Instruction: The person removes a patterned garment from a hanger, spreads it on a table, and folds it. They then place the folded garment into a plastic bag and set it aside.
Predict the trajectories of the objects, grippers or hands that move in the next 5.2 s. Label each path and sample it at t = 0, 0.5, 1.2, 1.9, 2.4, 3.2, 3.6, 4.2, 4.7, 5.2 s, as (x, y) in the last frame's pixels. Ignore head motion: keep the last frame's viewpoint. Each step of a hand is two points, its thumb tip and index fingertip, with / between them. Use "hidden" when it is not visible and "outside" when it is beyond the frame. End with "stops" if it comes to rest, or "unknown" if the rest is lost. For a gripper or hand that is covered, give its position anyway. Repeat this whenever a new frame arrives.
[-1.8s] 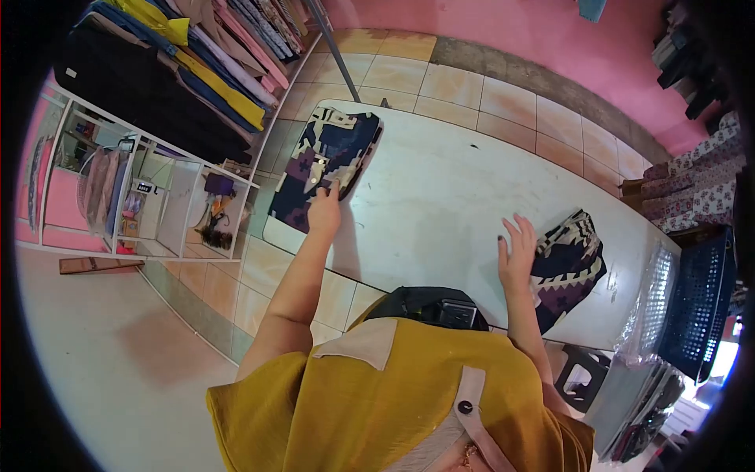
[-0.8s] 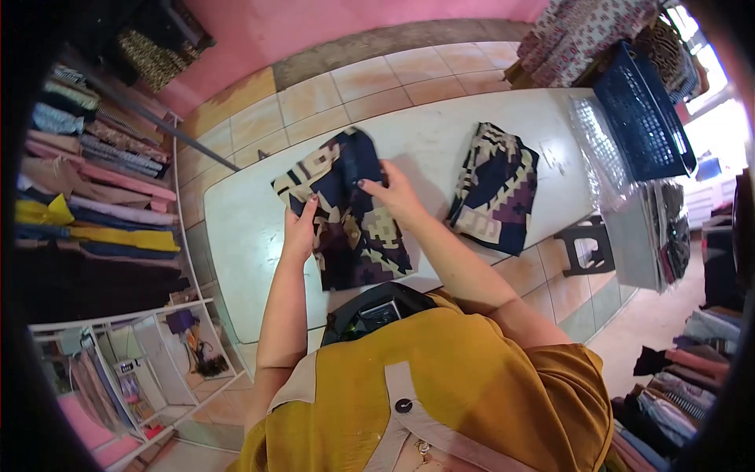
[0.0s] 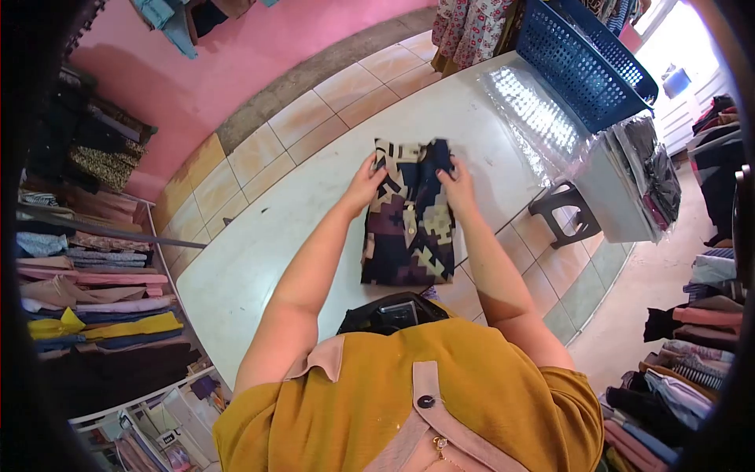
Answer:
folded patterned shirt with buttons: (409, 215) (411, 200) (409, 192) (412, 180) (415, 177) (422, 172) (451, 172) stops
clear plastic bag: (533, 120) (533, 120) (533, 120) (533, 120) (533, 120) (533, 120) (533, 120) (536, 115) (479, 68) (370, 164)
left hand: (386, 170)/(381, 156) (393, 163)/(390, 138) (411, 216)/(394, 190) (372, 220)/(370, 218) (370, 217)/(372, 206) (362, 186)/(341, 167) (392, 179)/(373, 160) (426, 174)/(413, 155) (361, 203)/(356, 198) (332, 215)/(335, 208)
right hand: (440, 171)/(448, 157) (430, 168)/(434, 140) (399, 160)/(390, 138) (487, 153)/(490, 143) (480, 172)/(454, 178) (483, 148)/(493, 115) (438, 158)/(433, 132) (513, 108)/(514, 107) (450, 73)/(443, 68) (389, 200)/(386, 197)

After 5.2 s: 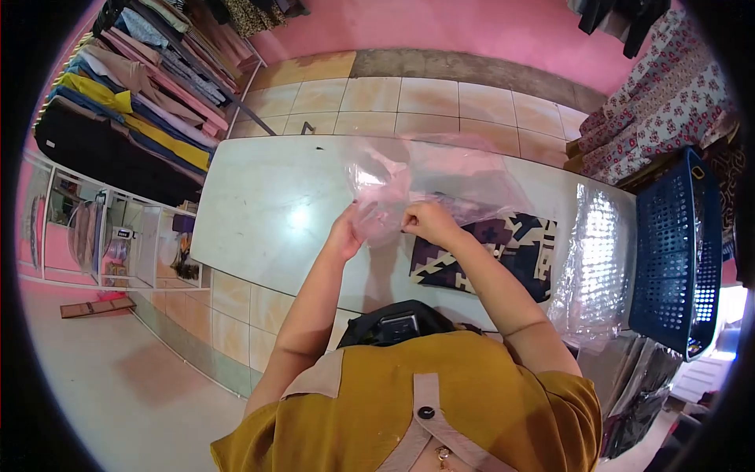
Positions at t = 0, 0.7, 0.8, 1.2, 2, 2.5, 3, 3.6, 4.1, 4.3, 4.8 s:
clear plastic bag: (419, 186) (402, 197) (397, 196) (368, 213) (296, 223) (292, 219) (299, 212) (289, 211) (291, 207) (293, 207) (296, 210)
clear plastic bag: (454, 183) (480, 189) (515, 190) (591, 252) (576, 252) stops
left hand: (354, 200)/(366, 196) (336, 215)/(345, 208) (335, 214)/(343, 206) (294, 221)/(293, 208) (263, 244)/(253, 220) (259, 203)/(256, 186) (276, 234)/(276, 209) (287, 239)/(293, 224) (313, 235)/(311, 233) (303, 234)/(306, 232) (409, 293)/(429, 277)
right hand: (407, 228)/(407, 224) (524, 198)/(532, 193) (557, 212)/(563, 208) (608, 305)/(615, 307) (334, 267)/(338, 238) (331, 248)/(339, 224) (331, 250)/(337, 227) (342, 250)/(339, 234) (342, 265)/(343, 243) (433, 244)/(445, 225) (508, 259)/(530, 243)

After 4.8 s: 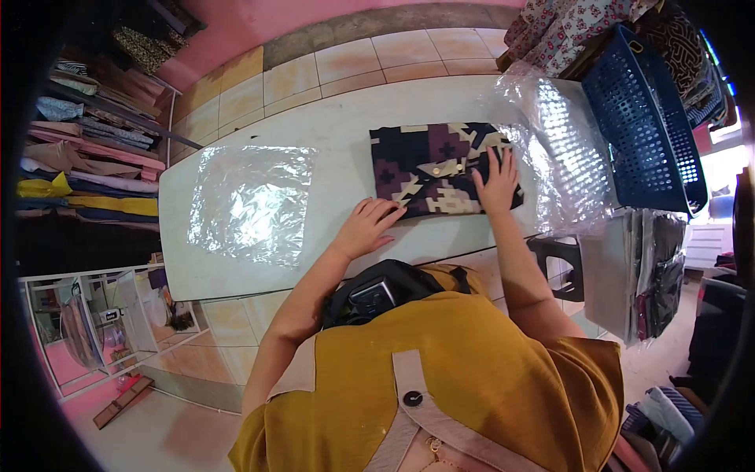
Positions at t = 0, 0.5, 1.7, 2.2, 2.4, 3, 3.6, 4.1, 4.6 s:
folded patterned shirt with buttons: (442, 170) (398, 175) (387, 179) (388, 174) (410, 181) (307, 215) (301, 222) (276, 223) (269, 223)
clear plastic bag: (251, 204) (251, 204) (251, 204) (251, 204) (243, 200) (233, 216) (224, 211) (225, 218) (247, 210)
left hand: (390, 237)/(404, 212) (342, 218)/(339, 218) (387, 192)/(380, 189) (319, 202)/(312, 192) (290, 236)/(270, 216) (268, 245)/(267, 227) (240, 241)/(242, 220) (250, 245)/(253, 221) (274, 266)/(242, 247)
right hand: (476, 171)/(491, 148) (440, 155)/(450, 127) (407, 193)/(392, 178) (408, 197)/(410, 180) (432, 198)/(436, 186) (348, 241)/(336, 229) (329, 244)/(324, 232) (292, 245)/(292, 233) (289, 243)/(285, 228)

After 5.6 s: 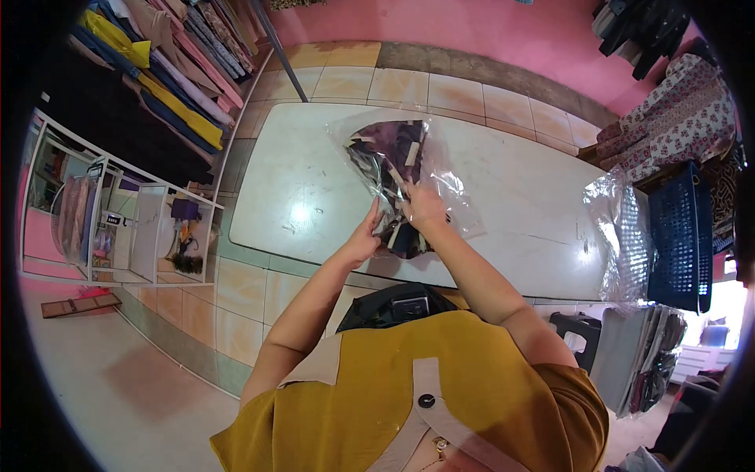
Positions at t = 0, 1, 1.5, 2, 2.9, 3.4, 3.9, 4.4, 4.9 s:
clear plastic bag: (401, 177) (400, 171) (399, 169) (402, 171) (398, 170) (395, 167) (400, 168) (402, 177) (417, 188)
left hand: (379, 243)/(376, 197) (377, 255)/(353, 217) (375, 252)/(347, 218) (353, 251)/(367, 225) (405, 237)/(401, 206) (405, 233)/(398, 203) (366, 191)/(357, 167) (390, 265)/(395, 241) (386, 267)/(385, 252)
right hand: (404, 199)/(403, 181) (398, 230)/(391, 198) (403, 197)/(405, 167) (444, 240)/(442, 223) (424, 196)/(423, 169) (405, 147)/(402, 123) (456, 149)/(448, 133) (471, 233)/(462, 227) (471, 241)/(466, 238)

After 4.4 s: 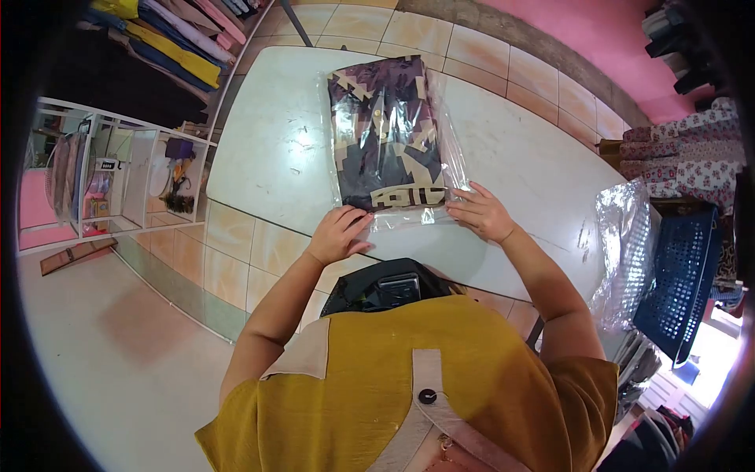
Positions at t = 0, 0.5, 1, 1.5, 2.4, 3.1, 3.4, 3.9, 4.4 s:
folded patterned shirt with buttons: (386, 137) (386, 137) (386, 137) (386, 137) (386, 137) (405, 141) (413, 125) (434, 153) (433, 194)
folded patterned matching garment: hidden hidden hidden hidden hidden hidden hidden (445, 161) (435, 195)
clear plastic bag: (390, 144) (406, 160) (406, 156) (407, 152) (405, 151) (409, 144) (419, 130) (448, 165) (435, 196)
left hand: (365, 241)/(372, 217) (359, 244)/(359, 229) (351, 206)/(353, 204) (356, 192)/(359, 194) (357, 227)/(366, 214) (397, 221)/(407, 194) (399, 191)/(402, 171) (346, 106)/(378, 113) (360, 163)/(376, 175)
right hand: (461, 221)/(451, 213) (459, 228)/(454, 224) (464, 214)/(461, 210) (405, 234)/(391, 212) (412, 224)/(398, 201) (428, 215)/(438, 184) (506, 209)/(523, 200) (521, 190)/(519, 171) (498, 208)/(522, 184)

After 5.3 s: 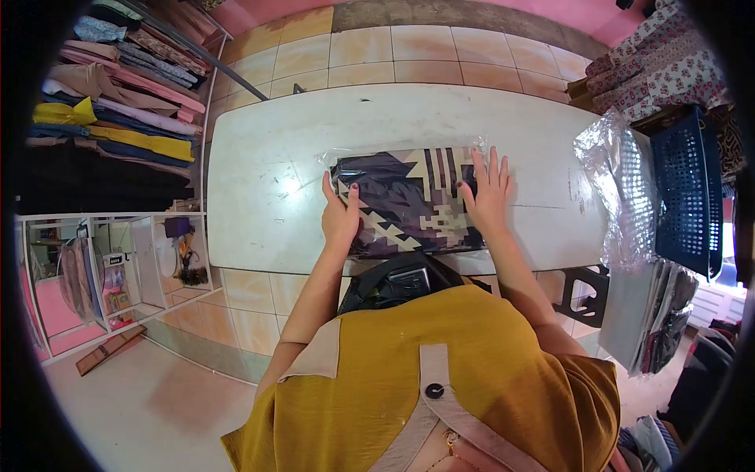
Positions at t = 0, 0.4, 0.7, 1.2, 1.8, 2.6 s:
folded patterned shirt with buttons: (407, 202) (412, 202) (409, 203) (413, 198) (481, 263) (649, 254)
folded patterned matching garment: (407, 202) (412, 202) (410, 204) (414, 201) (485, 267) (658, 264)
clear plastic bag: (407, 201) (413, 201) (410, 202) (414, 200) (486, 266) (659, 264)
left hand: (355, 185)/(325, 176) (365, 188)/(340, 170) (365, 187)/(341, 169) (361, 185)/(336, 166) (441, 274)/(422, 236) (638, 263)/(633, 224)
right hand: (459, 184)/(472, 153) (451, 211)/(460, 181) (451, 211)/(460, 182) (477, 189)/(498, 169) (522, 279)/(529, 262) (669, 284)/(673, 269)

